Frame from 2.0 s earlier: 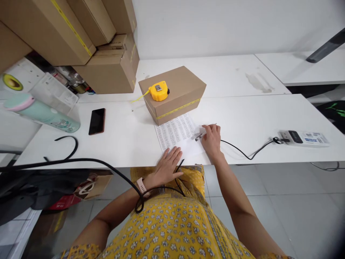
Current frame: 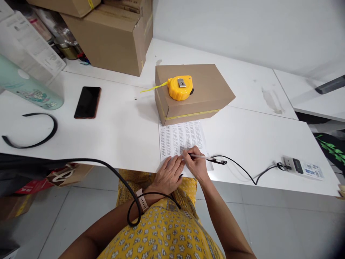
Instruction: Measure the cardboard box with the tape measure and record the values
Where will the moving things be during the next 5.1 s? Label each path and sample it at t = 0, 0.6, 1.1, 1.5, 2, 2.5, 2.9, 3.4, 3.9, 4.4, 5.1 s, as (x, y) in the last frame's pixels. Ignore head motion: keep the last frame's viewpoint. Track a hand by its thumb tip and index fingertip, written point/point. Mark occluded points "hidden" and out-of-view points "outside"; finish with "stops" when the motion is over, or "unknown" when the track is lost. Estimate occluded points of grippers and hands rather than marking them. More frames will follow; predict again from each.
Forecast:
black and clear pen: (205, 158) (206, 157) (206, 157) (207, 157) (207, 157) (208, 157) (208, 157) (208, 157) (208, 157) (210, 152) (208, 152)
right hand: (183, 151)/(188, 157) (185, 150)/(189, 156) (185, 151)/(189, 156) (186, 150)/(190, 156) (186, 150)/(190, 156) (187, 150)/(190, 156) (187, 150)/(191, 156) stops

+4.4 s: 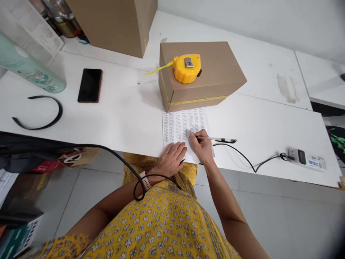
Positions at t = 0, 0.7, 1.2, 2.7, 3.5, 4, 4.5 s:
yellow tape measure: (187, 68) (187, 68) (187, 68) (181, 71) (152, 86) (202, 141) (194, 129)
small cardboard box with yellow tape: (201, 76) (201, 76) (201, 76) (201, 76) (198, 96) (227, 102) (227, 102)
black and clear pen: (213, 139) (211, 139) (212, 138) (237, 134) (232, 144) stops
left hand: (184, 161)/(186, 148) (184, 161)/(186, 148) (183, 161)/(186, 148) (193, 81)/(182, 60) (153, 89)/(148, 69) (216, 152)/(207, 118) (207, 138)/(199, 106)
right hand: (192, 134)/(195, 138) (190, 136)/(194, 140) (191, 135)/(195, 140) (228, 127)/(225, 119) (239, 115)/(234, 105) (278, 130)/(227, 123) (245, 125)/(228, 122)

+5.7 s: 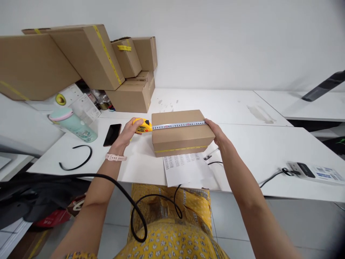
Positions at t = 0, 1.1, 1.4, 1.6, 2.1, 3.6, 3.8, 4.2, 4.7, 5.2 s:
yellow tape measure: (142, 126) (195, 165) (198, 169) (195, 169) (152, 159) (192, 172) (192, 172) (184, 179) (180, 181) (176, 183)
small cardboard box with yellow tape: (181, 132) (175, 134) (175, 134) (175, 134) (181, 134) (179, 121) (179, 120) (178, 124) (175, 129) (176, 128)
left hand: (143, 120)/(144, 122) (202, 157)/(200, 158) (205, 162)/(201, 163) (202, 163)/(199, 163) (155, 158)/(152, 151) (199, 178)/(192, 169) (198, 178)/(192, 170) (189, 192)/(187, 173) (186, 193)/(185, 175) (180, 197)/(174, 164)
right hand: (205, 118)/(201, 124) (180, 106)/(182, 111) (180, 110)/(182, 114) (181, 102)/(182, 108) (212, 130)/(208, 125) (198, 107)/(185, 102) (198, 106)/(186, 102) (190, 111)/(190, 101) (196, 134)/(189, 128) (204, 162)/(204, 171)

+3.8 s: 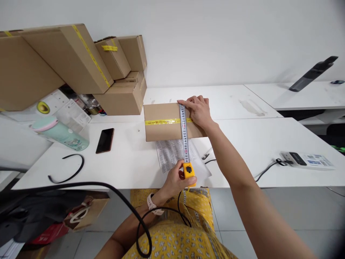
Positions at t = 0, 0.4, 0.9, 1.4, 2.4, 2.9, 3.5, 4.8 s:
yellow tape measure: (189, 173) (182, 181) (178, 183) (173, 186) (139, 168) stops
small cardboard box with yellow tape: (172, 121) (172, 125) (169, 130) stops
black and clear pen: (208, 153) (208, 153) (208, 153) (208, 153) (237, 156) (231, 177) (205, 162) (204, 160)
left hand: (196, 179)/(189, 170) (188, 193)/(184, 174) (184, 195)/(182, 177) (179, 200)/(171, 166) (174, 185)/(179, 178) (177, 192)/(186, 183) (182, 190)/(185, 178) (185, 182)/(188, 172)
right hand: (190, 105)/(178, 102) (183, 110)/(182, 100) (190, 134)/(183, 128) (201, 163)/(201, 171) (229, 154)/(230, 148) (227, 176)/(226, 174) (202, 153)/(192, 157) (187, 161)/(191, 164)

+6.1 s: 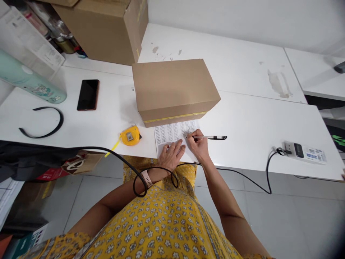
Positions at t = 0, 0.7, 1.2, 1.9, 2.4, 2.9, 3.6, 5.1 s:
black and clear pen: (207, 137) (211, 137) (207, 137) (206, 136) (205, 136) (207, 136) (207, 136) (217, 143)
left hand: (179, 155)/(184, 146) (179, 156)/(184, 146) (177, 156)/(183, 147) (178, 155)/(183, 147) (177, 155)/(183, 147) (177, 155)/(183, 147) (177, 156)/(184, 147) (139, 141)/(130, 129)
right hand: (187, 134)/(191, 139) (191, 133)/(193, 137) (188, 135)/(192, 139) (188, 136)/(191, 139) (188, 135)/(191, 139) (188, 135)/(192, 139) (189, 135)/(192, 138) (229, 135)/(225, 128)

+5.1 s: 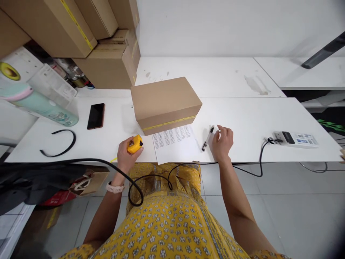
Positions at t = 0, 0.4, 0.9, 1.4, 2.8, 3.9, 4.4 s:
yellow tape measure: (135, 144) (157, 146) (114, 109) (117, 103) (183, 138) (128, 124) (163, 146)
small cardboard box with yellow tape: (165, 105) (165, 105) (165, 105) (165, 108) (156, 110) (163, 105) (164, 98)
left hand: (141, 148)/(133, 139) (162, 151)/(155, 133) (116, 106)/(111, 102) (120, 98)/(119, 99) (192, 130)/(187, 130) (136, 122)/(129, 115) (171, 152)/(167, 138)
right hand: (219, 133)/(215, 127) (177, 132)/(166, 140) (205, 73)/(204, 87) (187, 85)/(190, 95) (159, 78)/(166, 83) (191, 84)/(188, 86) (182, 70)/(178, 74)

